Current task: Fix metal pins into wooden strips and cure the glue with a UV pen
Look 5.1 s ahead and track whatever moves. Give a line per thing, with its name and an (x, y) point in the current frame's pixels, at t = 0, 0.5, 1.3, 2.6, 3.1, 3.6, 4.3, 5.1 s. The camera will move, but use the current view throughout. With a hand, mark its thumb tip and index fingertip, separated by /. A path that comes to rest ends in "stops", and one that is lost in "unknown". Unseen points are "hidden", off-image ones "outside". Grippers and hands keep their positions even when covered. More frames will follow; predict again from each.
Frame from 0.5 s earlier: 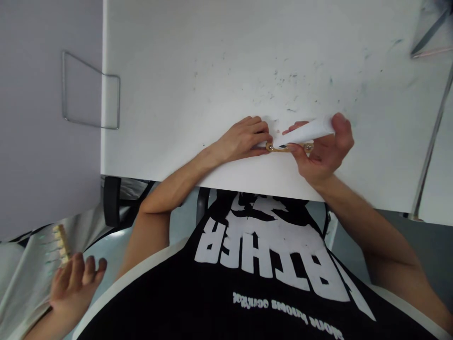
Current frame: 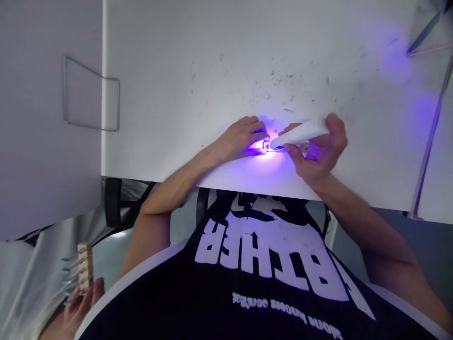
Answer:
white UV pen: (301, 134) (308, 134) hidden (299, 134) (302, 134) (301, 134) (304, 133) (309, 129)
left hand: (268, 154)/(266, 141) (265, 151)/(266, 136) (265, 175)/(262, 172) (244, 174)/(242, 175) stops
right hand: (279, 154)/(329, 122) (284, 155)/(345, 123) unknown

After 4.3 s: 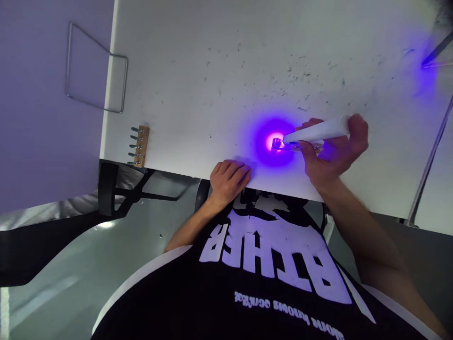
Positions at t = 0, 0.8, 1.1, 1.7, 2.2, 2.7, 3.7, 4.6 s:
white UV pen: (317, 131) (325, 127) (325, 125) (329, 128) (330, 130) (335, 132) (336, 129) (352, 122)
wooden strip with green nail tips: (142, 146) (142, 146) (142, 146) (142, 146) (142, 146) (141, 148) hidden (280, 111)
left hand: (249, 169)/(247, 170) (248, 169)/(247, 169) (248, 169)/(247, 169) (247, 169)/(247, 169) (196, 173)/(171, 170) (154, 159)/(97, 159) unknown
right hand: (293, 151)/(349, 123) (298, 149)/(364, 116) (299, 151)/(366, 111) (302, 150)/(369, 117) (303, 149)/(371, 120) (303, 161)/(375, 125) (305, 154)/(380, 119) (315, 147)/(405, 111)

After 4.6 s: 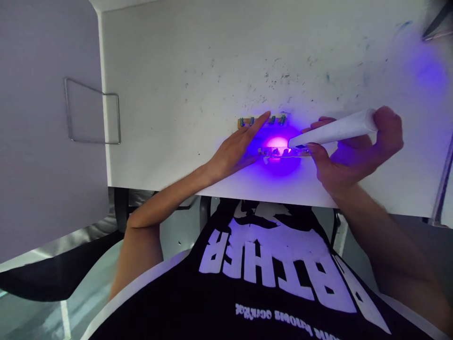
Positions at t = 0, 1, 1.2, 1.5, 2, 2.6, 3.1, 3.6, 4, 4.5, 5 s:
white UV pen: (333, 130) (319, 134) (321, 134) (319, 136) (317, 135) (316, 135) (319, 133) (329, 133) (338, 134) (334, 134) (330, 135)
left hand: (261, 155)/(267, 116) (265, 155)/(278, 124) (264, 157)/(280, 128) (264, 156)/(280, 129) (262, 157)/(280, 134) (263, 157)/(281, 134) (265, 157)/(280, 133) stops
right hand: (302, 156)/(385, 118) (288, 164)/(358, 122) (289, 162)/(359, 123) (288, 163)/(352, 126) (289, 164)/(354, 122) (288, 164)/(347, 126) (288, 163)/(355, 118) unknown

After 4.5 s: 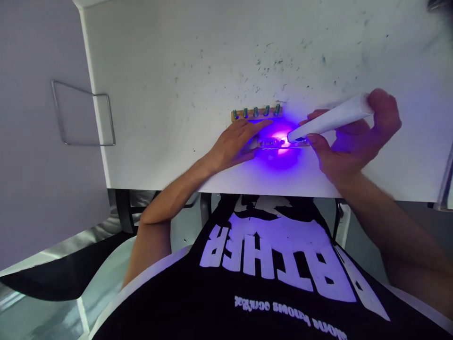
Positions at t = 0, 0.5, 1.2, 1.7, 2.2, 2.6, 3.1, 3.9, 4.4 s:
white UV pen: (330, 120) (326, 121) (327, 121) (344, 116) (353, 119) (350, 118) (345, 120) (342, 120) (385, 114)
right hand: (296, 157)/(369, 105) (294, 161)/(368, 105) (296, 158)/(371, 102) (311, 151)/(404, 92) (312, 154)/(409, 94) (313, 156)/(398, 102) (310, 157)/(396, 103) (307, 159)/(388, 107) (340, 148)/outside

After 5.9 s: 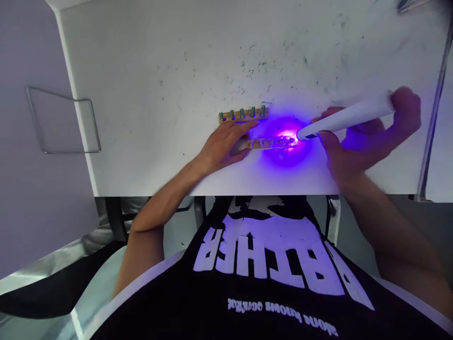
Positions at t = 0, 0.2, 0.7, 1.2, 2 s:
white UV pen: (345, 118) (345, 117) (341, 119) (343, 118) (384, 128)
right hand: (314, 148)/(391, 101) (312, 148)/(391, 103) (309, 150)/(388, 104) (311, 154)/(390, 102) (373, 134)/(417, 118)

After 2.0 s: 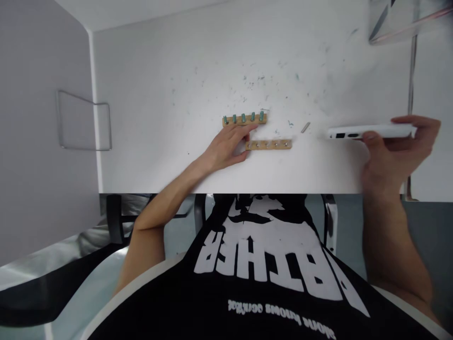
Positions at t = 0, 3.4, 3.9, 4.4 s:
white UV pen: (368, 132) (336, 131) stops
left hand: (251, 152)/(259, 127) (180, 122)/(188, 131) (214, 129)/(211, 116) (229, 131)/(229, 122)

